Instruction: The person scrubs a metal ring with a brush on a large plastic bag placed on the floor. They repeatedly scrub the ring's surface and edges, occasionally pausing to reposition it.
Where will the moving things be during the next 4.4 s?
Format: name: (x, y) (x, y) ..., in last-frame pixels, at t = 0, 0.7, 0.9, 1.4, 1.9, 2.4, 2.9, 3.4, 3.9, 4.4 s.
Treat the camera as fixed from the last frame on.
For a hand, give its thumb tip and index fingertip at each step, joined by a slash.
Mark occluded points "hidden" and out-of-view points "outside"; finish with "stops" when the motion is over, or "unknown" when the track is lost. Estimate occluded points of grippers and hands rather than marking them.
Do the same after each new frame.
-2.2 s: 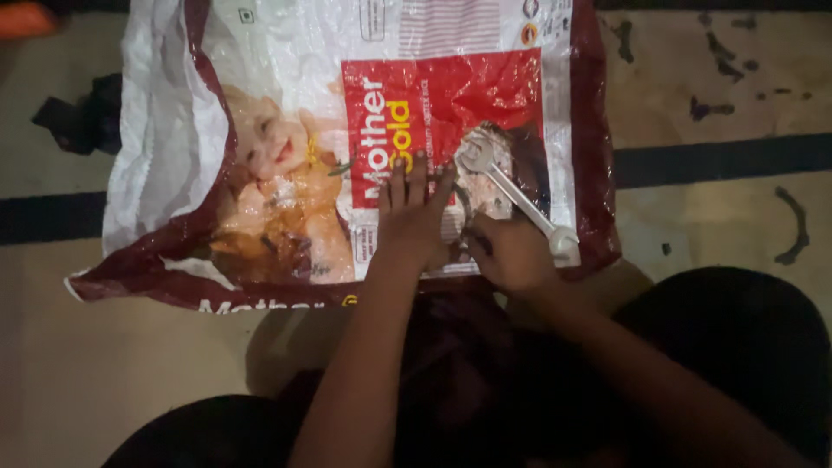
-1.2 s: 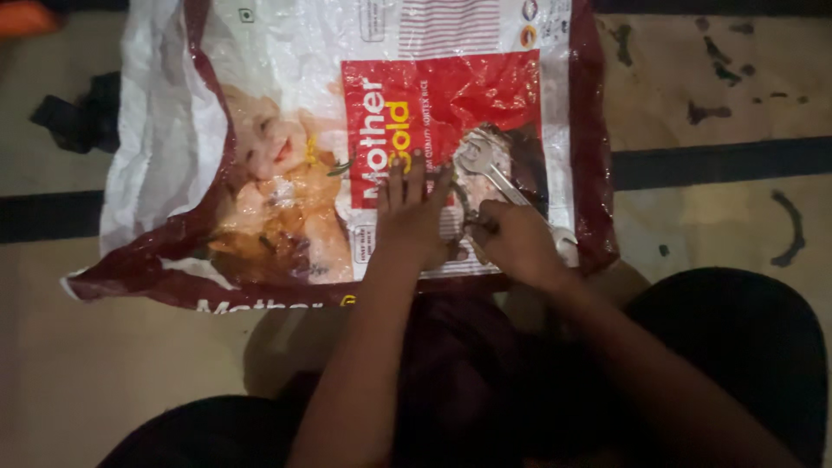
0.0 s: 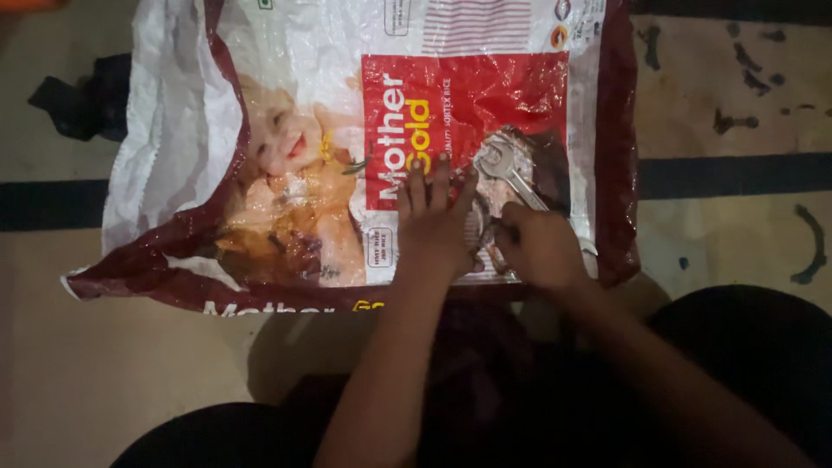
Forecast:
dark metal ring: (450, 217) (451, 212) (451, 211) (450, 201) (449, 200) (449, 201) (454, 206) (458, 207) (462, 199) (452, 202)
small dark scrubber: (502, 230) (527, 183) (514, 203) (505, 211) (496, 229) (500, 209) (514, 193) (508, 196) (533, 175) (530, 184)
left hand: (466, 258)/(473, 167) (491, 255)/(464, 159) (498, 241)/(451, 147) (472, 254)/(460, 155) (472, 248)/(456, 153) (481, 238)/(441, 150) (466, 250)/(451, 148) (470, 254)/(456, 158) (483, 240)/(450, 151) (450, 212)/(467, 144)
right hand: (496, 224)/(507, 220) (513, 197)/(520, 175) (502, 204)/(506, 198) (495, 214)/(503, 216) (487, 223)/(495, 219) (488, 206)/(505, 206) (499, 191)/(513, 189) (503, 198)/(506, 189) (515, 177)/(516, 170) (521, 179)/(515, 162)

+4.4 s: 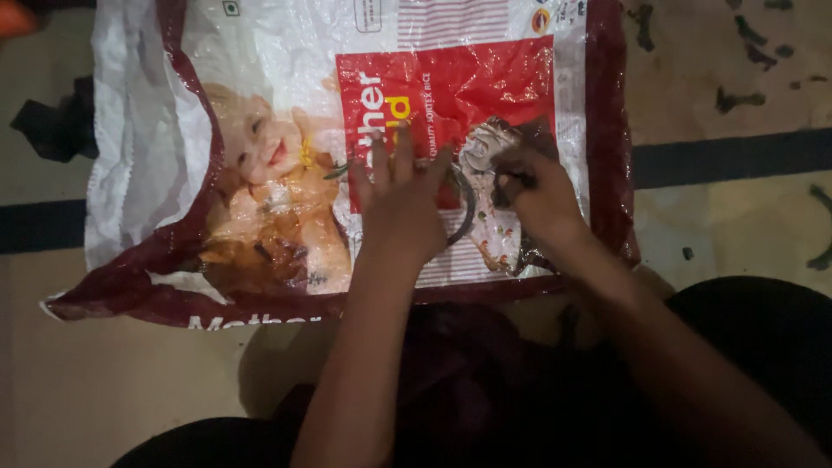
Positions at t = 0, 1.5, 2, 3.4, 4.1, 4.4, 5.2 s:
small dark scrubber: (511, 183) (479, 208) (486, 226) (481, 211) (480, 190) (477, 195) (473, 222)
left hand: (431, 215)/(444, 146) (467, 226)/(443, 166) (459, 235)/(447, 167) (468, 219)/(447, 162) (454, 240)/(436, 162) (453, 213)/(445, 155) (453, 230)/(445, 160)
right hand: (501, 179)/(495, 161) (495, 220)/(485, 202) (474, 231)/(479, 220) (480, 213)/(475, 201) (478, 206)/(475, 193) (473, 210)/(472, 200) (481, 224)/(472, 207)

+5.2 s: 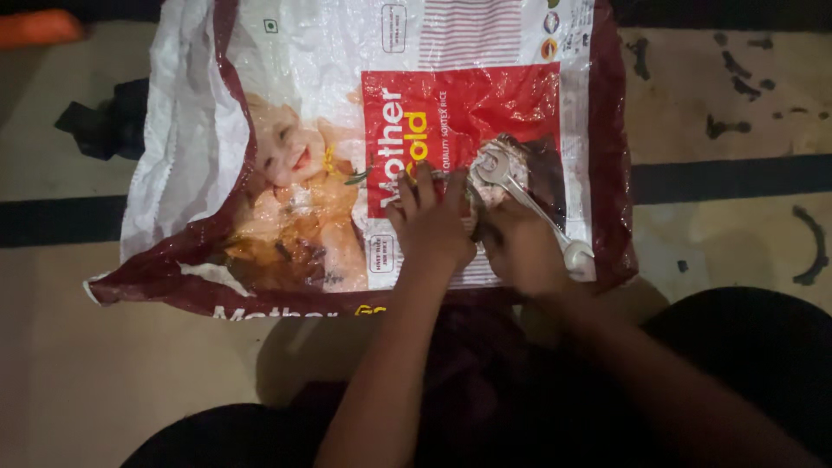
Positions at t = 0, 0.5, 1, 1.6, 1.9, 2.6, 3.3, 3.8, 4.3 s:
small dark scrubber: (484, 230) (479, 244) (532, 183) (535, 176) (529, 181) (491, 207) (486, 219) (476, 200) (486, 213)
left hand: (463, 238)/(457, 171) (471, 240)/(458, 171) (454, 243)/(454, 168) (462, 256)/(457, 172) (443, 214)/(436, 161) (479, 252)/(444, 163) (478, 249)/(442, 162) (479, 250)/(445, 165) (480, 242)/(451, 163)
right hand: (492, 232)/(483, 216) (482, 238)/(479, 223) (517, 181)/(518, 169) (516, 179)/(518, 173) (512, 183)/(512, 176) (481, 207)/(489, 202) (486, 222)/(489, 214) (473, 202)/(477, 196) (481, 210)/(485, 205)

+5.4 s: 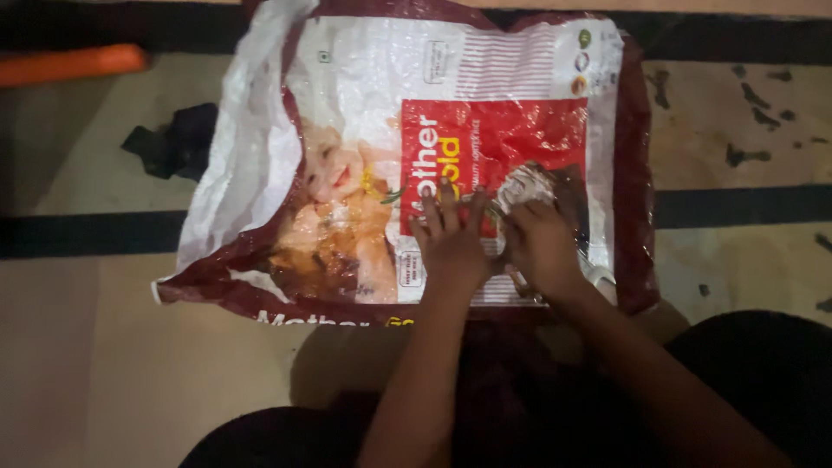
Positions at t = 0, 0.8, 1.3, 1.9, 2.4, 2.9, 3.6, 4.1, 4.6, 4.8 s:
small dark scrubber: (510, 227) hidden hidden hidden hidden (610, 189) (555, 196) (544, 198) (524, 212) (518, 217)
left hand: (508, 264)/(480, 189) (510, 271)/(486, 199) (506, 252)/(486, 183) (511, 261)/(482, 192) (502, 247)/(484, 187) (489, 234)/(482, 180) (556, 216)/(540, 208) (537, 209)/(530, 201) (514, 209)/(518, 198) (511, 222)/(525, 211)
right hand: (504, 219)/(506, 215) (515, 235)/(516, 229) (512, 225)/(511, 211) (507, 235)/(510, 220) (500, 225)/(503, 215) (602, 179)/(596, 178) (569, 187)/(561, 182) (555, 195)/(548, 184) (539, 212)/(529, 209) (531, 222)/(526, 212)

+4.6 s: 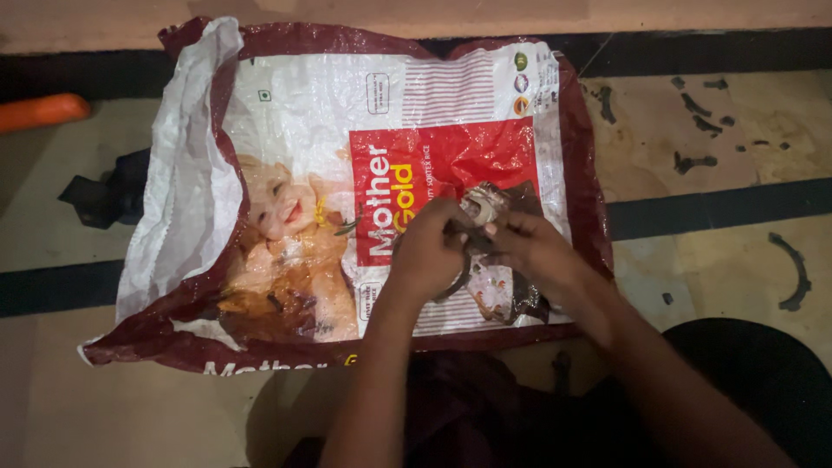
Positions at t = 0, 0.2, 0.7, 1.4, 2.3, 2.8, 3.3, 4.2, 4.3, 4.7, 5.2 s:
small dark scrubber: (476, 235) (471, 241) (485, 244) (474, 257) hidden hidden hidden hidden hidden hidden hidden
left hand: (465, 234)/(466, 222) (463, 248)/(475, 235) (444, 239)/(427, 203) (466, 289)/(445, 208) (467, 289)/(445, 211) (460, 284)/(443, 208) (468, 287)/(439, 207) (463, 286)/(441, 214) (459, 292)/(440, 214) (460, 284)/(439, 216) (460, 283)/(438, 215)
right hand: (491, 233)/(482, 232) (485, 245)/(480, 234) (481, 255)/(474, 240) (465, 262)/(465, 254) (462, 259)/(457, 206) (459, 253)/(456, 202) (475, 258)/(457, 200) (466, 258)/(450, 202) (461, 252)/(449, 200) (456, 265)/(447, 208) (457, 262)/(439, 208)

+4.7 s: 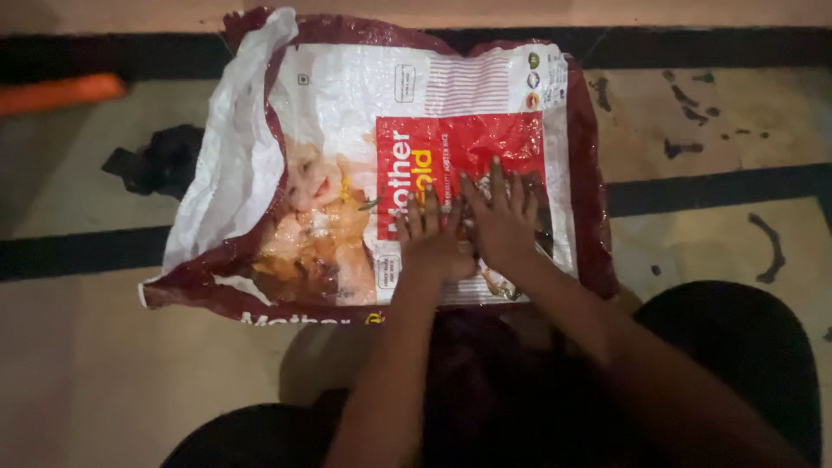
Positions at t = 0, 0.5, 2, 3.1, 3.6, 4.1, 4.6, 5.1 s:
small dark scrubber: hidden hidden hidden hidden hidden hidden (506, 214) (523, 200)
dark purple cloth: (458, 368) (458, 368) (458, 384) outside (281, 364) (277, 337) stops
left hand: (472, 258)/(454, 197) (472, 257)/(454, 196) (517, 383)/(469, 346) unknown
right hand: (468, 242)/(462, 188) (469, 239)/(455, 188) (473, 237)/(484, 193) (473, 273)/(486, 225) (469, 245)/(483, 205) (478, 245)/(483, 214) (497, 223)/(495, 209) (519, 201)/(518, 193)

